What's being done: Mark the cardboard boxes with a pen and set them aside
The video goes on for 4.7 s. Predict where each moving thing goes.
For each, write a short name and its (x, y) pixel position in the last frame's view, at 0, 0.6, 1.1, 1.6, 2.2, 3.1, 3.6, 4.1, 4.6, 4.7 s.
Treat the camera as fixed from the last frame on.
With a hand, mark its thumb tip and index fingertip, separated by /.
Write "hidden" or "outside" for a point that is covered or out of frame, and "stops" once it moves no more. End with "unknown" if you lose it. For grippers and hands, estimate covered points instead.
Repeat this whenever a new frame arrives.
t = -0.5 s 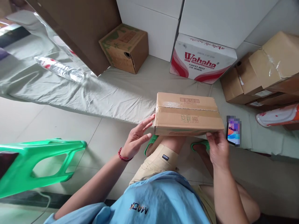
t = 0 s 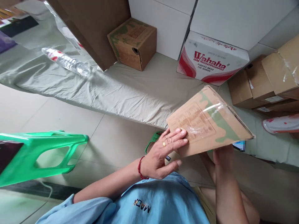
coconut-print cardboard box with handwritten 2422: (209, 123) (171, 112) (190, 121) (191, 123) (198, 117) (183, 113) (195, 115) (196, 114) stops
clear pen with black grip: (216, 127) (216, 127) hidden hidden hidden hidden hidden (262, 135) (206, 119) (210, 115)
left hand: (179, 166)/(187, 141) (130, 123)/(134, 122) (127, 132)/(142, 128) (145, 148)/(156, 120) (154, 136)/(160, 117) (135, 133)/(146, 119) (174, 147)/(170, 122) (182, 140)/(178, 115) stops
right hand: (225, 135)/(216, 133) (192, 153)/(203, 133) (212, 157)/(235, 134) (231, 147)/(235, 125) (217, 136)/(214, 133) (209, 143)/(219, 125) unknown

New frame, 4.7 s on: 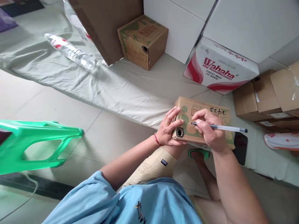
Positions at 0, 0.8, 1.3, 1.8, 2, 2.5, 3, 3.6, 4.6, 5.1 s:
clear pen with black grip: (219, 127) (208, 130) (208, 129) (207, 127) (207, 127) (207, 127) (208, 128) (204, 129) stops
right hand: (193, 119)/(191, 121) (191, 131)/(193, 136) (191, 132)/(194, 137) (190, 127)/(192, 132) (189, 127)/(190, 131) (188, 126)/(190, 131) (190, 129)/(192, 133) (185, 128)/(186, 131) (185, 133)/(184, 136) (187, 134)/(188, 138)

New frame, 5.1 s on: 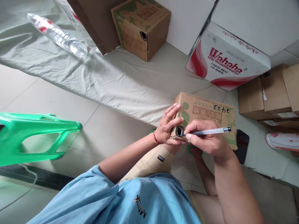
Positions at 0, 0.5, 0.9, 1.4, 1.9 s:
clear pen with black grip: (207, 132) (286, 149) (225, 149) hidden hidden
black smartphone: (242, 146) (242, 146) (242, 146) (240, 144) (245, 154)
left hand: (185, 146)/(185, 120) (183, 146)/(184, 120) (183, 143)/(182, 116) (176, 139)/(172, 120) (176, 137)/(173, 120)
right hand: (188, 135)/(188, 139) (265, 141)/(261, 138) (221, 144)/(223, 152) (227, 146)/(240, 153) (235, 153)/(244, 155)

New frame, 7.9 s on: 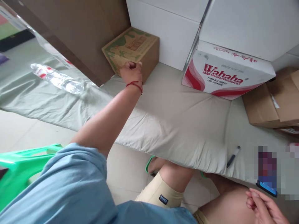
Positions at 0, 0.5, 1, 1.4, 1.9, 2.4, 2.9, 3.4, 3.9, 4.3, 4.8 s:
coconut-print cardboard box without handwritten number: (132, 55) (138, 78) (189, 142) (189, 147) (214, 161) (207, 188) (201, 207) (218, 195) (241, 203) (211, 187) (222, 198)
left hand: (139, 63)/(137, 66) (137, 87)/(129, 95) (134, 164)/(132, 150) (139, 138)/(154, 137) outside/(160, 177) (147, 183)/(161, 153) (137, 160)/(155, 155) (164, 220)/(160, 165) outside/(168, 181) (142, 185)/(156, 167) (154, 199)/(156, 169)

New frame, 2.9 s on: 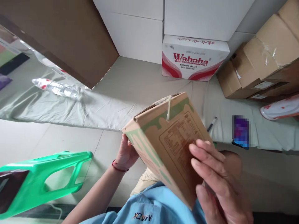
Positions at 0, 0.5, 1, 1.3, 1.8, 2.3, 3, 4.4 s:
coconut-print cardboard box without handwritten number: (168, 146) (183, 140) (192, 137) (174, 133) (180, 136) (208, 145) (181, 131) (186, 104)
clear pen with black grip: (212, 125) hidden hidden hidden hidden hidden hidden (238, 131)
left hand: (126, 133)/(143, 131) (143, 157)/(142, 131) (126, 184)/(142, 131) (125, 137)/(139, 133) (136, 147)/(139, 133) (159, 172)/(166, 155) (130, 153)/(138, 133) (182, 138)/(190, 130)

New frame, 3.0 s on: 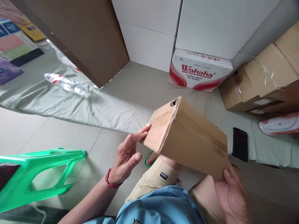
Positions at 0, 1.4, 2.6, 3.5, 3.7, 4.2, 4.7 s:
coconut-print cardboard box without handwritten number: (186, 137) (194, 112) (199, 113) (198, 115) (199, 115) (199, 116) (199, 117)
clear pen with black grip: hidden (238, 141) (279, 161) (278, 159) (279, 160) (298, 170) (294, 169)
left hand: (139, 154)/(146, 136) (188, 144)/(198, 137) (194, 143)/(205, 139) (193, 145)/(205, 142) (193, 145)/(205, 143) (194, 146)/(206, 144) (194, 146)/(207, 145)
right hand: (224, 169)/(219, 154) (222, 128)/(228, 139) (242, 137)/(241, 138) (240, 135)/(239, 137) (239, 137)/(238, 139) (247, 143)/(247, 145) (246, 141)/(246, 144)

